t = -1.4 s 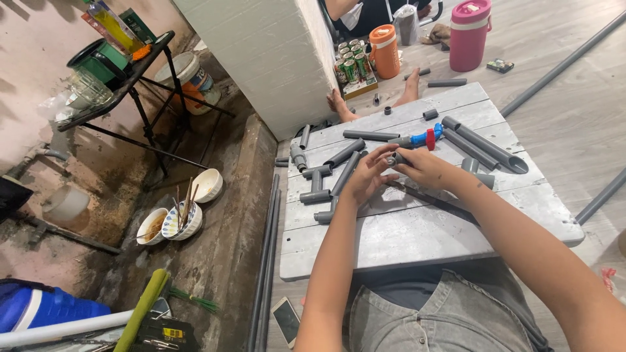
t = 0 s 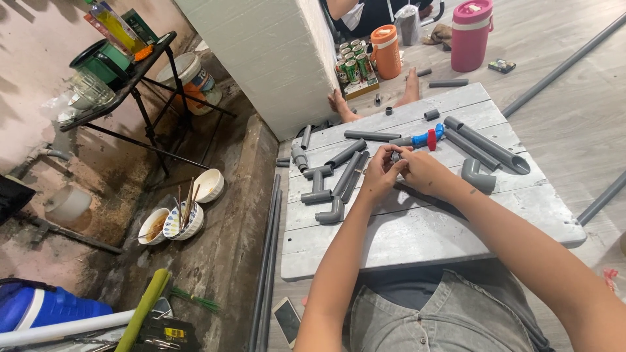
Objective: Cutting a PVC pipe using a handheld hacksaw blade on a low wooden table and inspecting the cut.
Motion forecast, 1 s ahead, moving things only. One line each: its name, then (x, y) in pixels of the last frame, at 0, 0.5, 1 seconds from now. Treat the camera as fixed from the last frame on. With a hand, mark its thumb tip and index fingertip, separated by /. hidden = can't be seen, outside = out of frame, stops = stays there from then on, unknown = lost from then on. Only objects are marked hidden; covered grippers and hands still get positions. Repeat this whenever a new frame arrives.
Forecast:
left hand: (411, 160)/(405, 148) (407, 158)/(402, 143) (385, 150)/(401, 147)

